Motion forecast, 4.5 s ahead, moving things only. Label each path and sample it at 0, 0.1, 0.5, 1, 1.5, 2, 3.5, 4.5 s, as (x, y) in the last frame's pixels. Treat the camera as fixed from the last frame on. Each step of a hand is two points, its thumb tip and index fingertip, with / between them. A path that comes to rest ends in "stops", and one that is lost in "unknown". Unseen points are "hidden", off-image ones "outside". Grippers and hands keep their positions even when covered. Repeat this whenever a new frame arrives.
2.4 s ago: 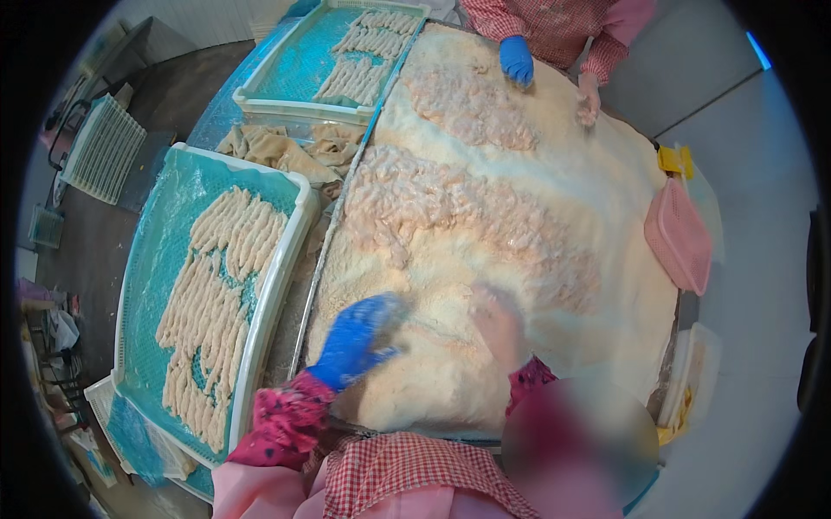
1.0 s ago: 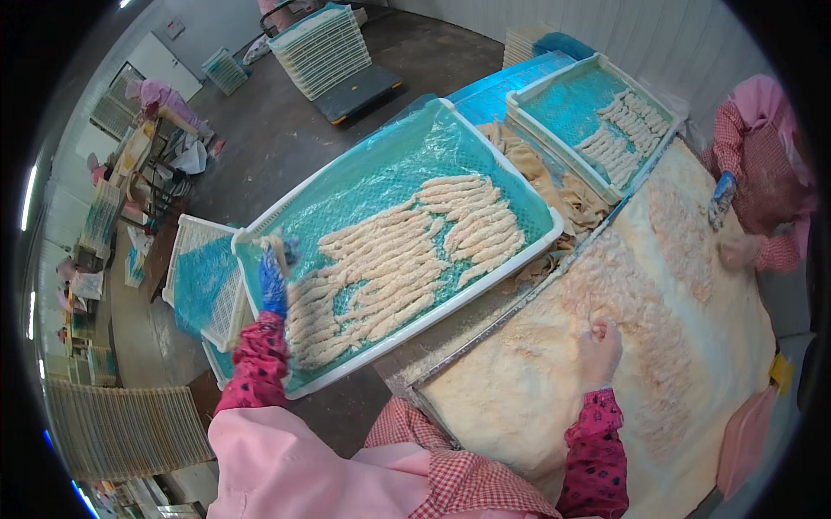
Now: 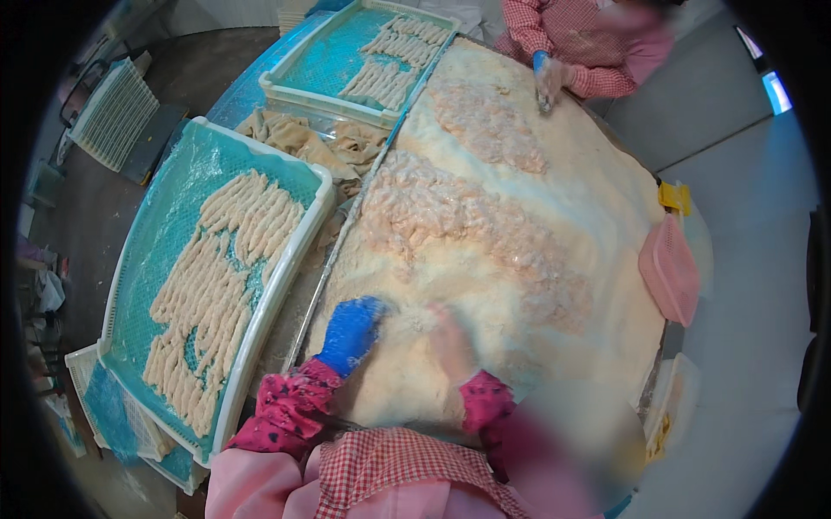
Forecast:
floured chicken strip: (379, 312) (373, 318) (369, 327) (369, 324) (369, 321) (151, 366) hidden hidden
left hand: (382, 323)/(385, 308) (378, 327)/(377, 306) (357, 308)/(370, 295) (404, 334)/(413, 300) (348, 308)/(372, 287) (127, 340)/(143, 331) (397, 336)/(405, 317) (390, 318)/(400, 298)
right hand: (431, 325)/(434, 303) (447, 326)/(447, 306) (433, 329)/(428, 321) (393, 359)/(386, 318) (387, 313)/(394, 274) (417, 262)/(420, 253) (508, 352)/(505, 339) (387, 358)/(391, 322)

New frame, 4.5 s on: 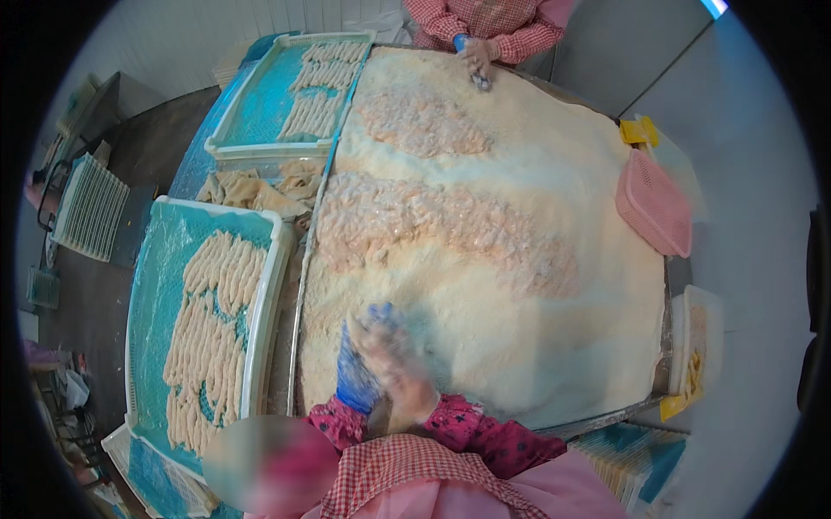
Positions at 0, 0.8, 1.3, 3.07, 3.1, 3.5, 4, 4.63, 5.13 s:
floured chicken strip: hidden (328, 347) (174, 425) hidden hidden hidden hidden hidden hidden
floured chicken strip: hidden hidden (404, 226) (390, 335) (390, 342) (392, 343) (380, 344) (364, 346) (372, 331)
floured chicken strip: hidden hidden hidden hidden hidden hidden hidden (387, 248) (440, 348)
left hand: (370, 333)/(376, 312) (300, 329)/(325, 319) (146, 415)/(149, 406) (391, 336)/(393, 312) (389, 338)/(392, 315) (374, 326)/(402, 312) (383, 359)/(377, 330) (377, 350)/(369, 332) (382, 336)/(377, 320)
right hand: (368, 370)/(362, 335) (381, 269)/(384, 238) (402, 240)/(397, 229) (454, 339)/(452, 328) (451, 338)/(449, 328) (414, 359)/(406, 346) (378, 363)/(359, 335) (393, 260)/(384, 251) (454, 319)/(467, 294)

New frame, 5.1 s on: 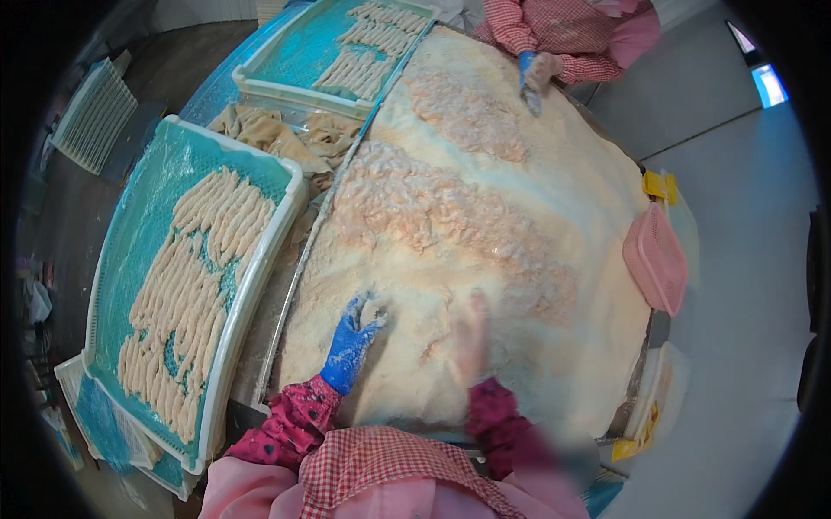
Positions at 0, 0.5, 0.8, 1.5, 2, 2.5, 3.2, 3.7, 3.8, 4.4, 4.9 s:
floured chicken strip: (370, 313) (298, 263) (247, 225) hidden hidden hidden hidden hidden hidden hidden hidden
floured chicken strip: (434, 345) (434, 345) (431, 339) (425, 325) (367, 299) (300, 267) (175, 222) hidden hidden hidden hidden
floured chicken strip: hidden hidden hidden hidden hidden hidden (503, 306) (462, 344) (456, 349) (410, 308) (391, 335)
floured chicken strip: hidden hidden hidden hidden hidden hidden hidden hidden (541, 322) (471, 349) (471, 349)
left hand: (380, 321)/(378, 302) (355, 345)/(364, 301) (221, 205)/(246, 228) (424, 330)/(432, 300) (407, 322)/(424, 312) (270, 245)/(298, 228) (176, 224)/(175, 200) (447, 361)/(458, 337) (439, 361)/(450, 344) (410, 313)/(415, 307) (377, 308)/(408, 308)
right hand: (456, 320)/(475, 298) (372, 350)/(378, 303) (432, 327)/(448, 299) (468, 356)/(484, 333) (435, 325)/(456, 293) (507, 281)/(505, 262) (500, 305)/(501, 302) (472, 348)/(482, 332) (528, 321)/(535, 316) (496, 360)/(506, 344) (477, 313)/(503, 292)

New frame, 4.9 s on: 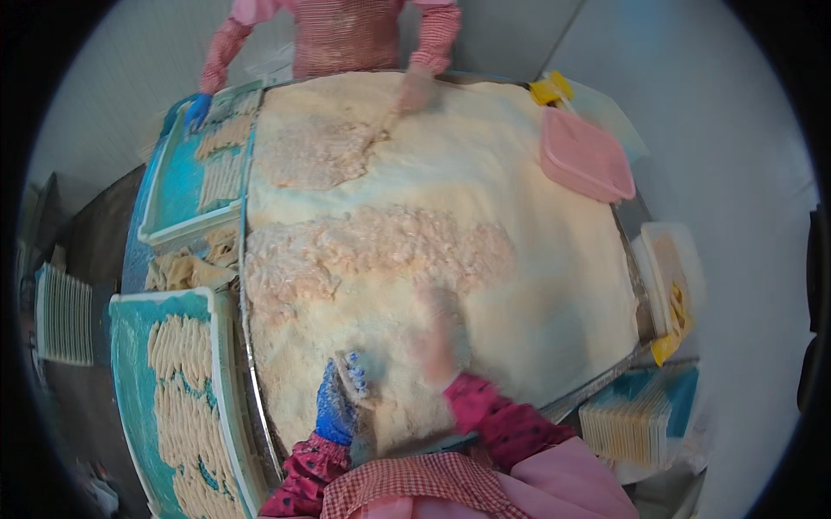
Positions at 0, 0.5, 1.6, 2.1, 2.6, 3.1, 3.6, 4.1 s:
floured chicken strip: (349, 380) (124, 337) (147, 339) stops
floured chicken strip: (425, 358) (425, 358) hidden (374, 357) (370, 387) (335, 400) (160, 436) hidden
floured chicken strip: hidden (468, 273) hidden hidden (313, 415) stops
left hand: (327, 364)/(352, 350) (114, 333)/(125, 325) (377, 369)/(370, 346) (366, 375)/(357, 341) (359, 373)/(383, 361) (315, 382)/(337, 364) (137, 425)/(138, 415) (152, 380)/(141, 369)
right hand: (407, 326)/(421, 293) (474, 276)/(477, 264) (444, 370)/(436, 357) (423, 354)/(420, 339) (413, 348)/(419, 320) (391, 354)/(386, 348) (463, 328)/(462, 321) (474, 355)/(477, 335)

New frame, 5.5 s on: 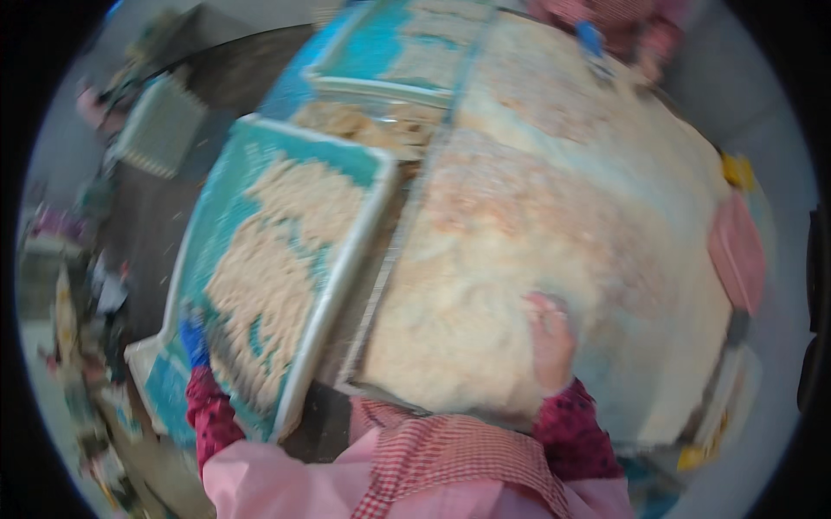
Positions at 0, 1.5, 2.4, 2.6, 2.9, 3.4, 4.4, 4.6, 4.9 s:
floured chicken strip: hidden (478, 327) (454, 316) (449, 314) (439, 309) (244, 229) hidden hidden hidden
left hand: (197, 313)/(189, 301) (472, 293)/(481, 274) (500, 323)/(511, 284) (507, 299)/(524, 280) (418, 276)/(451, 274) (230, 212)/(236, 205) (561, 280)/(560, 263) (595, 284)/(590, 259) (560, 277)/(561, 257)
right hand: (529, 316)/(525, 302) (535, 319)/(534, 307) (498, 338)/(498, 302) (518, 330)/(517, 290) (553, 346)/(563, 297) (570, 338)/(571, 307) (611, 307)/(601, 308) (622, 290)/(617, 287) (585, 286)/(582, 280)

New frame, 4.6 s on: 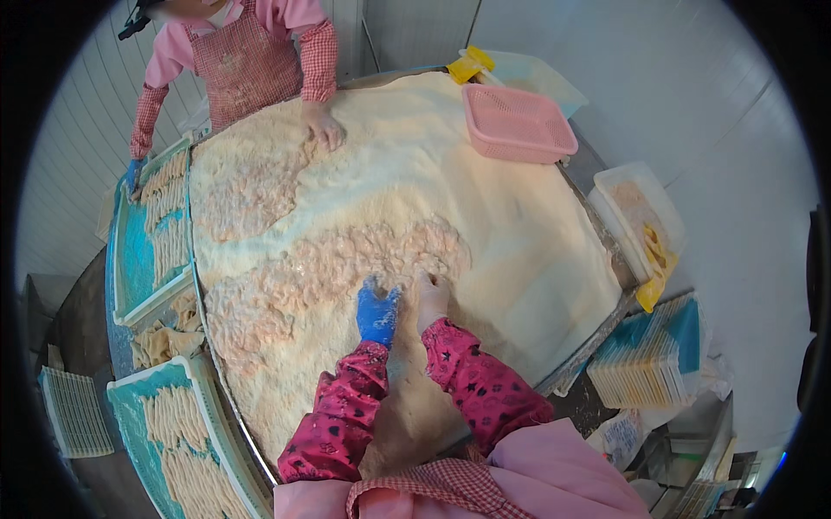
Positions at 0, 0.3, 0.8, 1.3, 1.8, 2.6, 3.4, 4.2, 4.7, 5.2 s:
floured chicken strip: hidden hidden hidden (345, 392) (311, 400) (287, 436) (191, 516) hidden hidden hidden
floured chicken strip: hidden hidden hidden hidden hidden hidden hidden (347, 401) (335, 405) (320, 409)
left hand: (394, 292)/(375, 278) (359, 320)/(350, 303) (262, 401)/(245, 377) (347, 422)/(330, 388) (311, 404)/(314, 395) (256, 435)/(267, 410) outside/(171, 505) (348, 429)/(338, 406) (344, 406)/(332, 387) (329, 425)/(331, 403)
right hand: (421, 272)/(419, 272) (380, 308)/(379, 302) (365, 350)/(358, 344) (370, 407)/(357, 373) (368, 351)/(358, 329) (331, 345)/(320, 326) (362, 404)/(345, 395) (358, 349)/(345, 340) (401, 369)/(396, 352) (319, 447)/(297, 412)

